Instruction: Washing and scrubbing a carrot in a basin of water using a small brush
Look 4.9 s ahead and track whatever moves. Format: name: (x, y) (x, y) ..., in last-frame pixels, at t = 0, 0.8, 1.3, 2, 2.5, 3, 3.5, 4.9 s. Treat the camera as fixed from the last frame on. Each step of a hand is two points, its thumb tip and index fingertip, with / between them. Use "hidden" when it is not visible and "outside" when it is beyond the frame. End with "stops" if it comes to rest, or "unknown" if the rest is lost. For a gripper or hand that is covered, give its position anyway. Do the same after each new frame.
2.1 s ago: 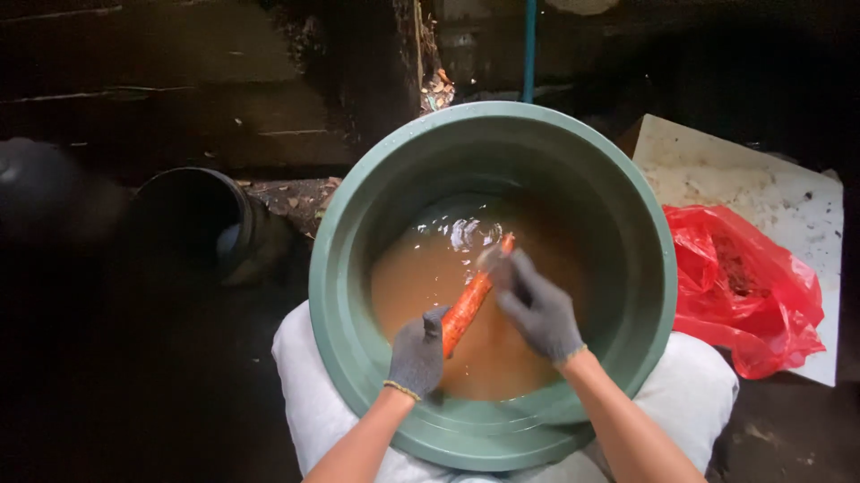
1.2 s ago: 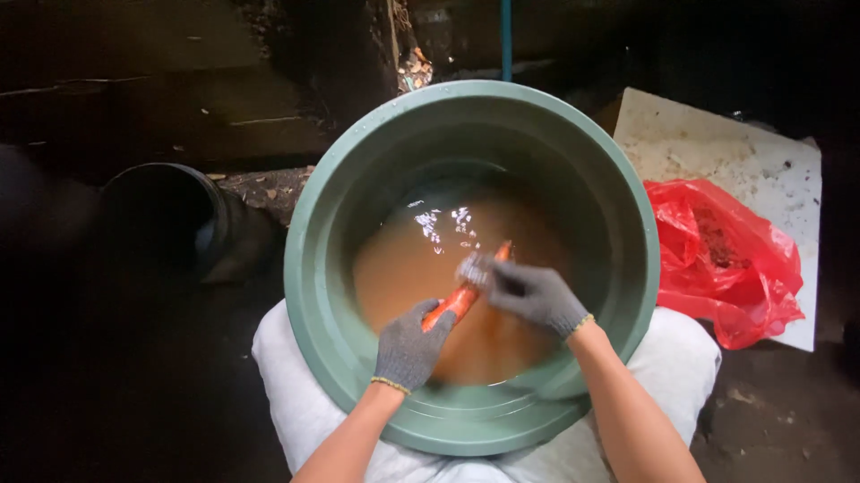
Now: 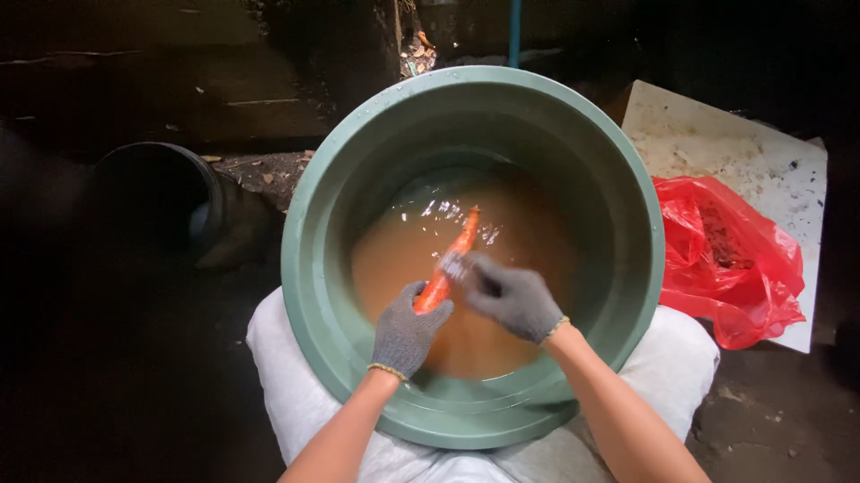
orange carrot: (447, 270) (456, 272) (457, 273) (450, 266) (463, 278) (460, 285) (450, 277) (452, 272)
small scrubbing brush: (465, 271) (466, 269) (475, 264) (543, 220) (519, 221) (513, 221) (486, 229) (538, 214)
left hand: (453, 307)/(428, 289) (446, 311)/(428, 282) (447, 312)/(430, 280) (438, 303)/(431, 288) (452, 315)/(445, 297) (430, 289)/(445, 310) (390, 280)/(436, 290) (393, 280)/(436, 288)
right hand: (461, 300)/(468, 259) (466, 299)/(467, 263) (478, 293)/(484, 254) (532, 240)/(552, 212) (517, 250)/(532, 212) (515, 259)/(532, 221) (488, 265)/(498, 226) (531, 238)/(547, 211)

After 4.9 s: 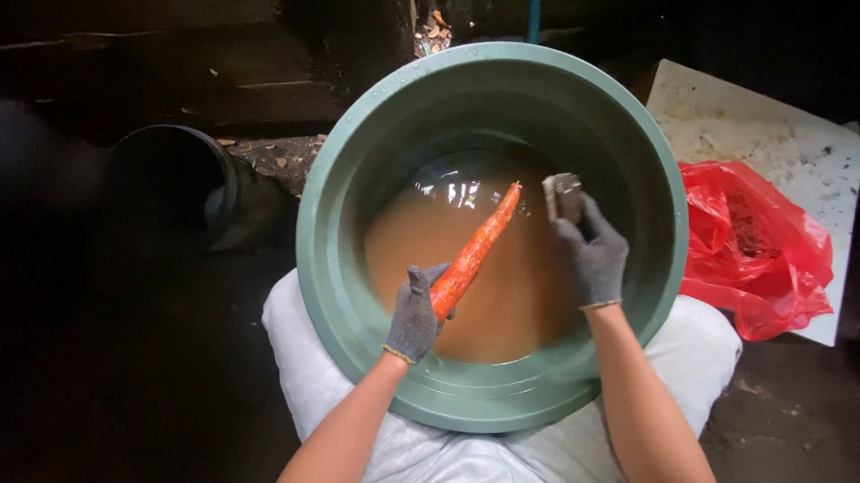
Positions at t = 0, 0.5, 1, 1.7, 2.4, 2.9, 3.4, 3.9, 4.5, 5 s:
orange carrot: (472, 256) (468, 253) (462, 255) (469, 262) (463, 265) (473, 261) (464, 251) (483, 262) (489, 270) (460, 237)
small scrubbing brush: (563, 200) (490, 258) (466, 289) (527, 208) (508, 240) (561, 197) (573, 195) (546, 232) (535, 235) (536, 241)
left hand: (412, 262)/(454, 272) (412, 261)/(452, 271) (409, 261)/(448, 275) (413, 262)/(452, 274) (394, 258)/(455, 282) (398, 253)/(457, 283) (418, 255)/(441, 286) (474, 296)/(458, 273) (474, 269)/(478, 281) (453, 258)/(450, 251)
right hand: (555, 224)/(573, 197) (466, 286)/(481, 238) (463, 325)/(469, 278) (513, 237)/(532, 204) (507, 270)/(517, 229) (552, 219)/(569, 192) (566, 213)/(580, 200) (534, 262)/(560, 226) (528, 259)/(541, 234) (523, 254)/(542, 255)

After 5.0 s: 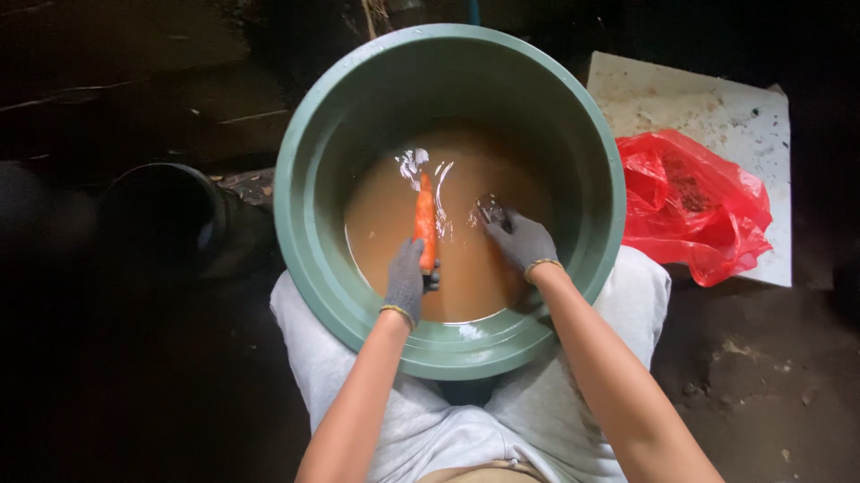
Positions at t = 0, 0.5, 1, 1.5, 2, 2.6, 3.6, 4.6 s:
orange carrot: (425, 223) (453, 229) (454, 230) (460, 233) (450, 248) (433, 245) (457, 223) (450, 236)
small scrubbing brush: (494, 216) (457, 234) (459, 232) (484, 193) (502, 210) (472, 222) (512, 187) (517, 196)
left hand: (419, 241)/(418, 238) (429, 242)/(442, 255) (431, 250)/(443, 248) (450, 269)/(439, 241) (436, 277)/(423, 239) (404, 260)/(428, 273) (445, 248)/(437, 242) (445, 253)/(429, 225)
right hand: (483, 228)/(503, 229) (460, 258)/(461, 228) (461, 259)/(468, 224) (484, 223)/(492, 199) (493, 222)/(505, 214) (472, 242)/(481, 225) (506, 206)/(523, 185) (505, 213)/(523, 199)

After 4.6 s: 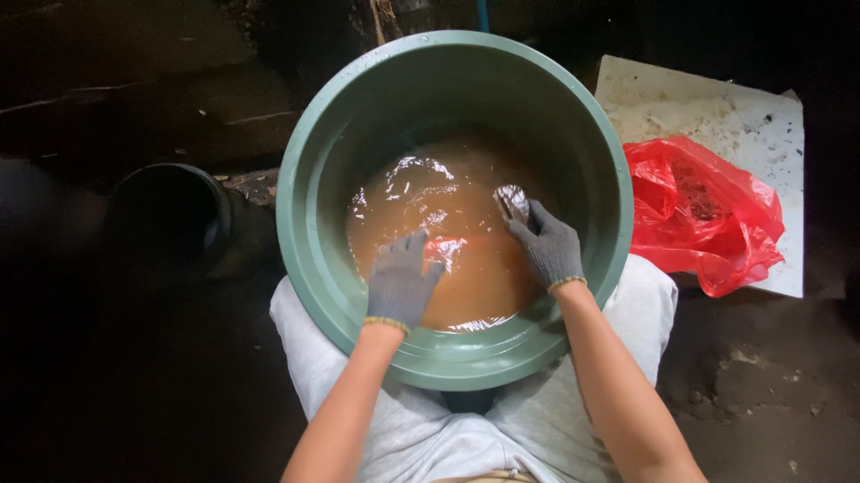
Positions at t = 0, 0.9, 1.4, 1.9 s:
orange carrot: (446, 247) hidden hidden (442, 229)
small scrubbing brush: (515, 207) (500, 285) (506, 270) (505, 229)
green plastic basin: (454, 211) (459, 200) (456, 189) (446, 172)
left hand: (441, 265)/(425, 236) (489, 329)/(483, 324) (472, 306)/(470, 298) (443, 254)/(439, 259)
right hand: (502, 224)/(521, 210) (497, 310)/(512, 271) (500, 298)/(522, 258) (494, 259)/(515, 214)

